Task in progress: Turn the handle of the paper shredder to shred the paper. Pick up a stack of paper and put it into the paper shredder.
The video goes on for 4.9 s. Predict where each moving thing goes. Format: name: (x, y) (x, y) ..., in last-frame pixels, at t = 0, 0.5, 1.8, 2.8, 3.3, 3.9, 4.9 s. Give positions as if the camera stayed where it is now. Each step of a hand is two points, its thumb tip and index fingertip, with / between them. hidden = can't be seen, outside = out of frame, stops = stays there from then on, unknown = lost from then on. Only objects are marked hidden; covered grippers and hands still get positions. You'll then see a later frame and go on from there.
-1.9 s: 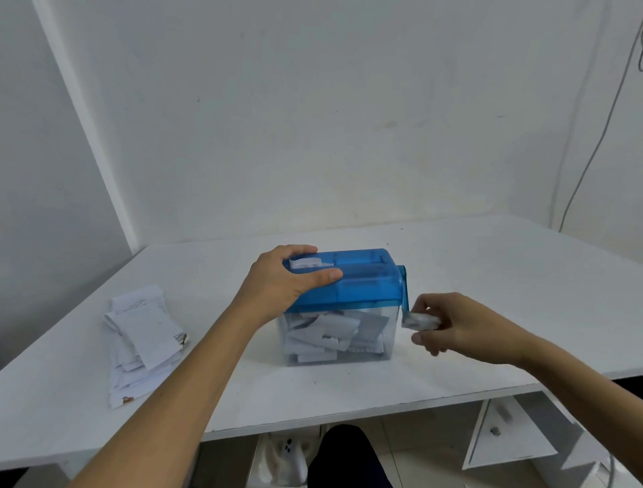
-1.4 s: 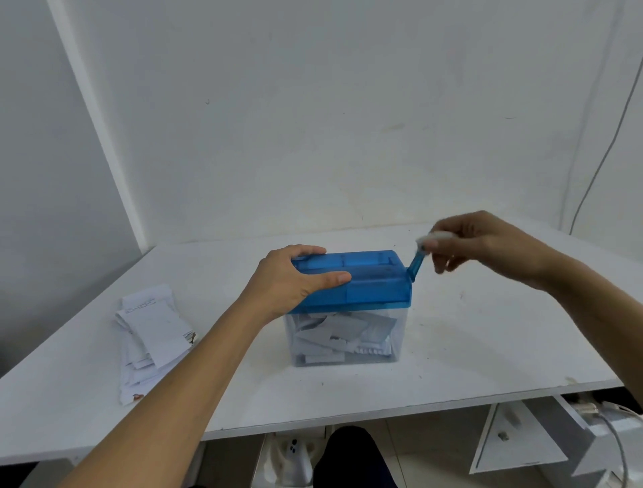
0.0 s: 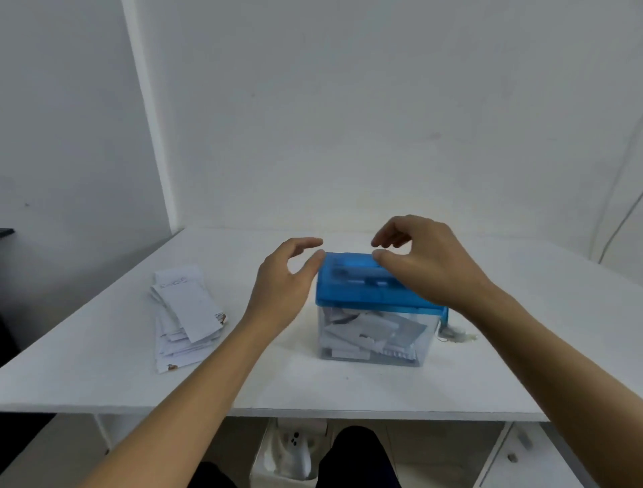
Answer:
stack of long white paper strips: (191, 308) (191, 308) (197, 298) (226, 292) (212, 293) (213, 298) (242, 274)
left hand: (320, 249)/(324, 240) (166, 314)/(177, 302) (177, 323)/(174, 296) (205, 326)/(206, 315) (210, 327)/(187, 303) (211, 319)/(206, 316) (223, 308)/(185, 297)
right hand: (379, 250)/(373, 244) (220, 333)/(222, 328) (200, 320)/(221, 317) (232, 300)/(240, 301) (219, 313)/(230, 305) (228, 303)/(238, 298) (249, 292)/(254, 287)

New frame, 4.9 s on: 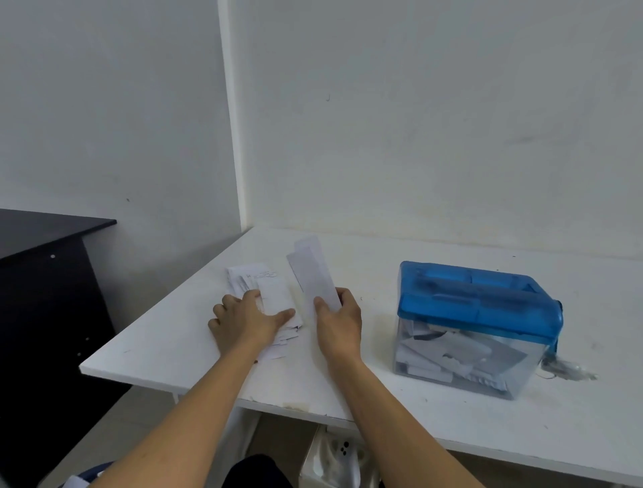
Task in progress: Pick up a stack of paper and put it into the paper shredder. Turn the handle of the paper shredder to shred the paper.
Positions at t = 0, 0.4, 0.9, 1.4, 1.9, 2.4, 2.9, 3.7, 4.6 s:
blue shredder crank handle with white grip: (559, 367) (559, 367) (559, 367) (559, 367) (559, 367) (559, 367) (550, 353) (565, 355) (568, 280)
stack of long white paper strips: (314, 277) (315, 277) (310, 243) (428, 163) (558, 216) (560, 233) (556, 236) (577, 247) (616, 292)
left hand: (293, 308)/(257, 293) (275, 296)/(261, 310) (288, 262)/(307, 262) (392, 201)/(401, 200) (497, 255)/(488, 256) (493, 271)/(486, 261) (489, 275)/(485, 257) (541, 295)/(494, 265) (558, 313)/(490, 266)
right hand: (321, 295)/(326, 291) (319, 293)/(323, 293) (319, 268)/(318, 266) (409, 210)/(395, 207) (507, 248)/(499, 244) (511, 264)/(499, 255) (557, 391)/(542, 327) (553, 362)/(582, 383) (553, 260)/(568, 279)

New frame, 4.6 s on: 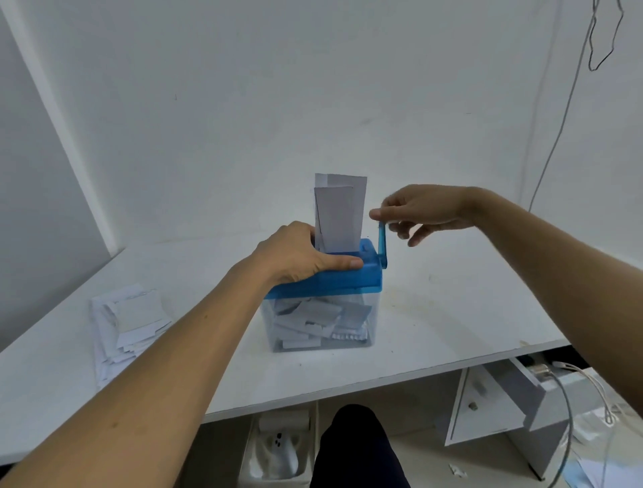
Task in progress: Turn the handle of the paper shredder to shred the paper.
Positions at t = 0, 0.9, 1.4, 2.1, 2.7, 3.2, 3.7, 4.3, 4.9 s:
blue shredder crank handle with white grip: (383, 230) (388, 302) (392, 222) (382, 259) (394, 303) (390, 233) (386, 264) (368, 267) (357, 250)
left hand: (365, 258)/(333, 233) (365, 261)/(336, 236) (367, 267)/(336, 234) (366, 264)/(335, 242) (372, 270)/(336, 248) (369, 271)/(340, 246) (368, 267)/(337, 241) (342, 250)/(311, 232) (340, 256)/(313, 236)
right hand: (368, 217)/(384, 230) (388, 283)/(381, 306) (384, 220)/(390, 230) (373, 253)/(374, 258) (392, 286)/(394, 312) (394, 204)/(387, 235) (378, 267)/(374, 285) (370, 244)/(369, 279) (356, 238)/(357, 247)

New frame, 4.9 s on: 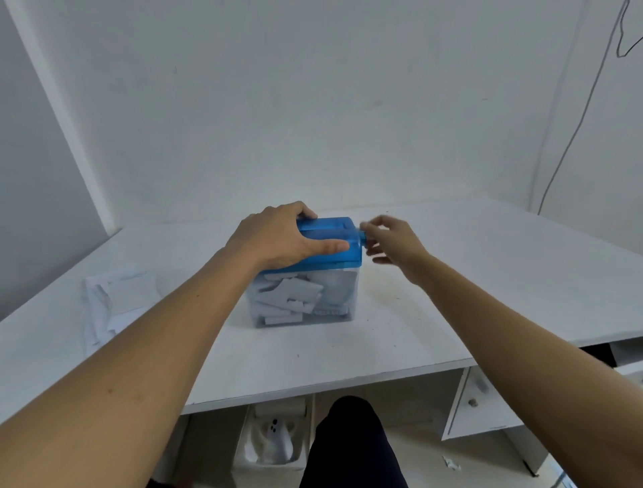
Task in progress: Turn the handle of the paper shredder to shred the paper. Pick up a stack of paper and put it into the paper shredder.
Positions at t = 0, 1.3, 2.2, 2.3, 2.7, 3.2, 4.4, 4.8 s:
stack of paper slips with printed text: (130, 294) (130, 294) (137, 294) (139, 293) (142, 282) (141, 268) (272, 175) (281, 177)
left hand: (344, 243)/(317, 221) (100, 298)/(107, 289) (124, 303)/(116, 298) (126, 303)/(121, 298) (123, 299)/(116, 299) (128, 276)/(131, 284) (261, 205)/(265, 203) (265, 219)/(265, 210)
right hand: (361, 225)/(362, 234) (133, 278)/(132, 274) (124, 311)/(154, 308) (125, 314)/(152, 310) (143, 302)/(153, 298) (143, 275)/(143, 274) (281, 214)/(280, 197) (288, 214)/(289, 198)

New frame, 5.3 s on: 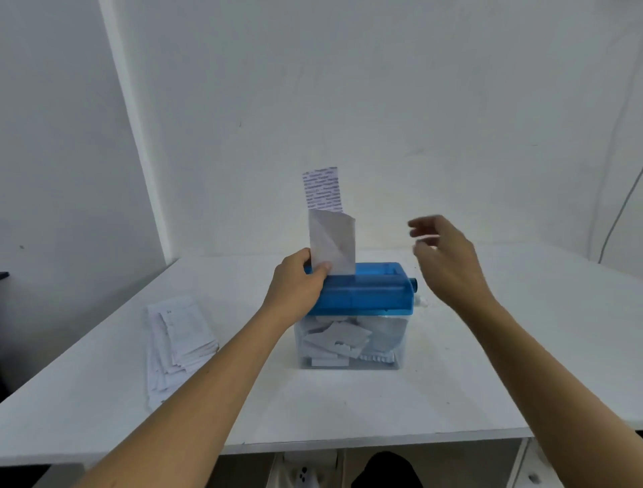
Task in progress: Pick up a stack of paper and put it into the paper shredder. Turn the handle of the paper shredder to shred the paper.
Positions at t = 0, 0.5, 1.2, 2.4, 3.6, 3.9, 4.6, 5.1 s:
blue shredder crank handle with white grip: (416, 291) (415, 290) (417, 288) (429, 297) (432, 286) (415, 257) (430, 318) (414, 277)
stack of paper slips with printed text: (329, 223) (329, 225) (324, 233) (319, 271) (319, 271) (319, 271) hidden hidden
left hand: (325, 258)/(326, 255) (323, 259)/(323, 262) (354, 265)/(335, 257) (360, 280)/(331, 249) stops
right hand: (417, 244)/(410, 222) (403, 335)/(402, 288) (422, 306)/(437, 309) (423, 295)/(439, 318) (426, 284)/(448, 310) (408, 231)/(415, 236) (424, 332)/(428, 341) (402, 257)/(406, 267)

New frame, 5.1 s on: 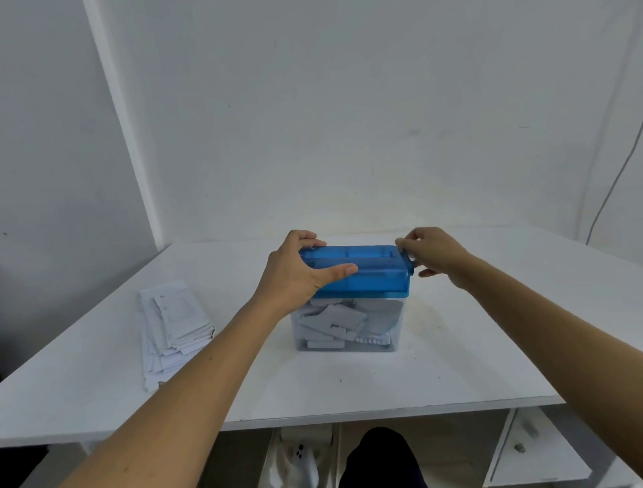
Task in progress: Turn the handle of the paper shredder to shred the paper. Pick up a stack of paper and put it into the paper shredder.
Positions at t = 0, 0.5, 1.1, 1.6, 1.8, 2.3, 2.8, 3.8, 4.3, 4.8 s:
stack of lined white paper slips: (182, 313) (182, 313) (182, 313) (182, 313) (182, 310) (181, 306) (153, 301) (176, 288) (188, 195) (308, 165)
left hand: (354, 264)/(319, 236) (341, 256)/(314, 228) (165, 326)/(155, 320) (186, 332)/(170, 314) (182, 334)/(169, 319) (178, 333)/(169, 318) (164, 317)/(161, 308) (165, 299)/(169, 302) (181, 209)/(193, 205) (304, 197)/(305, 185)
right hand: (396, 239)/(400, 248) (352, 211)/(347, 211) (192, 317)/(202, 305) (192, 327)/(212, 304) (193, 326)/(209, 302) (213, 310)/(217, 319) (198, 315)/(203, 332) (197, 293)/(193, 305) (193, 205)/(187, 215) (327, 192)/(313, 184)

